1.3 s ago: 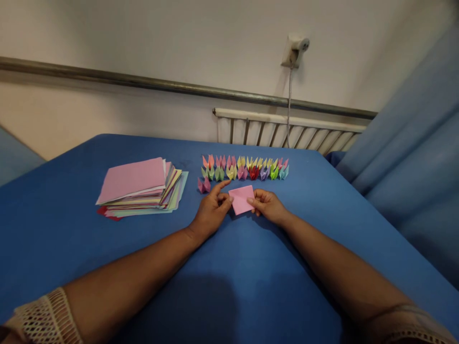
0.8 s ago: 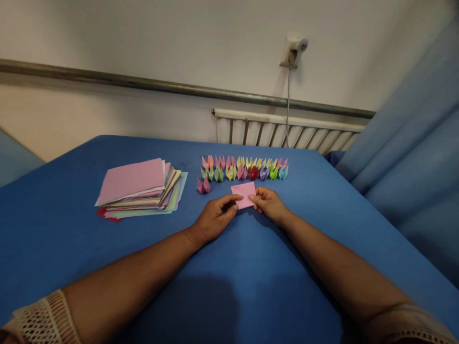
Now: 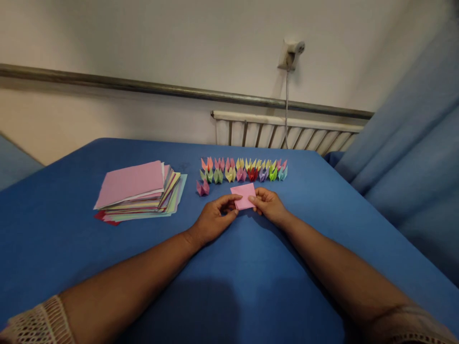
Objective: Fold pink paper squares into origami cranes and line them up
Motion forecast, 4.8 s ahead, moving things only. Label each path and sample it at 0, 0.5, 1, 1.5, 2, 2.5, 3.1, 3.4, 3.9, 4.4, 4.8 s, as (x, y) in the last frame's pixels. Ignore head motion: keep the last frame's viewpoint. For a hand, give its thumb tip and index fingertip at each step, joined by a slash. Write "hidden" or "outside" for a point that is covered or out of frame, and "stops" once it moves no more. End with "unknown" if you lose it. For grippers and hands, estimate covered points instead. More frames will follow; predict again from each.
folded pink origami paper: (243, 196) (239, 196) (236, 193) (237, 193) (237, 193) (238, 195) (240, 193) (237, 195) (243, 206) (248, 198) (241, 194)
left hand: (240, 212)/(242, 198) (238, 210)/(240, 206) (237, 200)/(235, 202) (239, 203)/(238, 202) (236, 198)/(230, 198) (235, 198)/(225, 187) (229, 191)/(234, 197) (236, 198)/(235, 200) (240, 206)/(237, 194) (241, 209)/(248, 203) (235, 201)/(238, 196)
right hand: (248, 198)/(251, 200) (247, 200)/(247, 196) (246, 205)/(247, 195) (244, 204)/(245, 205) (244, 202)/(248, 205) (241, 202)/(243, 203) (242, 201)/(239, 202) (236, 215)/(233, 209) (244, 202)/(250, 202) (249, 195)/(253, 196) (252, 196)/(250, 180)

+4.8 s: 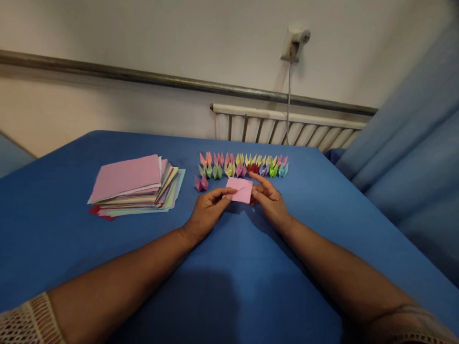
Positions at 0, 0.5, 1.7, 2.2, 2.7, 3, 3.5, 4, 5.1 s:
folded pink origami paper: (240, 190) (240, 191) (241, 197) (239, 203) (238, 204) (238, 203) (239, 211) (240, 213) (239, 209)
left hand: (233, 197)/(237, 192) (239, 203)/(239, 193) (236, 201)/(231, 194) (234, 195)/(228, 189) (234, 194)/(231, 200) (233, 192)/(231, 197) (239, 214)/(238, 197) (239, 228)/(241, 224) (232, 215)/(231, 218)
right hand: (251, 193)/(249, 176) (248, 198)/(244, 192) (242, 199)/(247, 190) (237, 209)/(235, 203) (235, 213)/(233, 207) (235, 210)/(234, 206) (242, 211)/(244, 204) (249, 227)/(242, 218) (246, 215)/(250, 218)

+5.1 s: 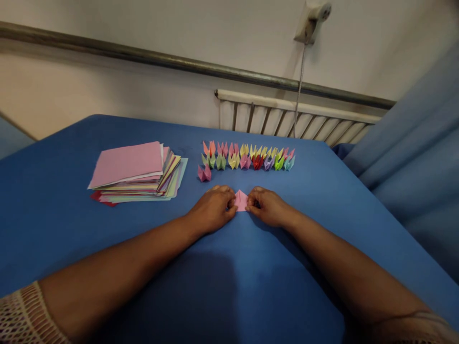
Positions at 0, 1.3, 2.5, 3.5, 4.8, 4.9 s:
left hand: (234, 206)/(233, 209) (239, 229)/(243, 208) (240, 231)/(244, 212) (244, 208)/(244, 185) (246, 204)/(246, 197) (245, 205)/(245, 200)
right hand: (248, 207)/(252, 210) (245, 203)/(254, 204) (245, 203)/(253, 204) (241, 212)/(244, 199) (250, 187)/(251, 190) (250, 186)/(251, 189)

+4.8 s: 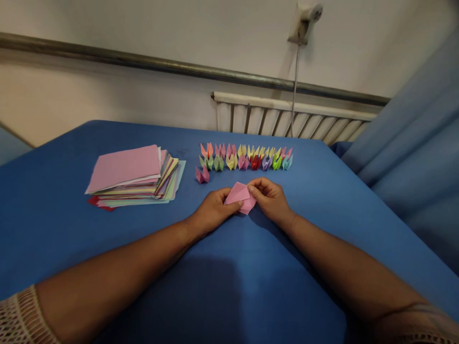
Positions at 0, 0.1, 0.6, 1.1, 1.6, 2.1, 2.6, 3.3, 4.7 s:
folded pink origami paper: (240, 197) (241, 198) (245, 194) (242, 199) (245, 197) (238, 187) (238, 185) (245, 192) (240, 198)
left hand: (245, 204)/(245, 198) (244, 206)/(244, 201) (241, 194)/(242, 205) (240, 193)/(233, 195) (240, 195)/(242, 186) (234, 190)/(232, 179) (233, 188)/(232, 179) (249, 210)/(242, 187) (234, 190)/(233, 186)
right hand: (248, 188)/(249, 190) (249, 186)/(250, 189) (246, 190)/(249, 190) (242, 199)/(244, 193) (248, 185)/(252, 194) (248, 188)/(246, 188) (247, 187)/(248, 189) (244, 195)/(249, 197) (245, 197)/(244, 179)

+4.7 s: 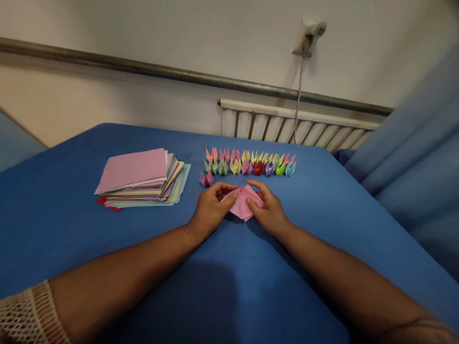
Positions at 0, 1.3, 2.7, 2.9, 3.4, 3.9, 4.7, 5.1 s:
folded pink origami paper: (244, 203) (243, 200) (245, 204) (245, 206) (243, 213) (238, 194) (242, 199) (238, 196)
left hand: (238, 194)/(237, 190) (239, 199)/(236, 192) (234, 191)/(234, 195) (232, 187)/(235, 197) (243, 202)/(241, 195) (234, 190)/(230, 193) (245, 201)/(239, 194) (240, 195)/(235, 191)
right hand: (248, 202)/(247, 184) (254, 201)/(246, 195) (247, 198)/(251, 199) (247, 199)/(252, 200) (245, 204)/(245, 203) (237, 216)/(256, 175) (249, 195)/(254, 180) (244, 198)/(253, 195)

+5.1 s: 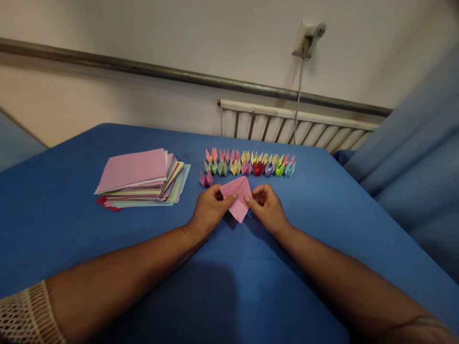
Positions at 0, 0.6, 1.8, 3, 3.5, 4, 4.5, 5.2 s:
left hand: (240, 196)/(234, 191) (240, 198)/(236, 196) (240, 198)/(237, 197) (236, 192)/(234, 192) (237, 192)/(234, 192) (242, 199)/(242, 194) (248, 203)/(245, 196) (245, 203)/(238, 194)
right hand: (244, 199)/(253, 195) (241, 202)/(252, 208) (242, 205)/(252, 213) (241, 209)/(250, 206) (245, 209)/(252, 215) (251, 195)/(254, 205) (243, 198)/(247, 202) (253, 193)/(255, 200)

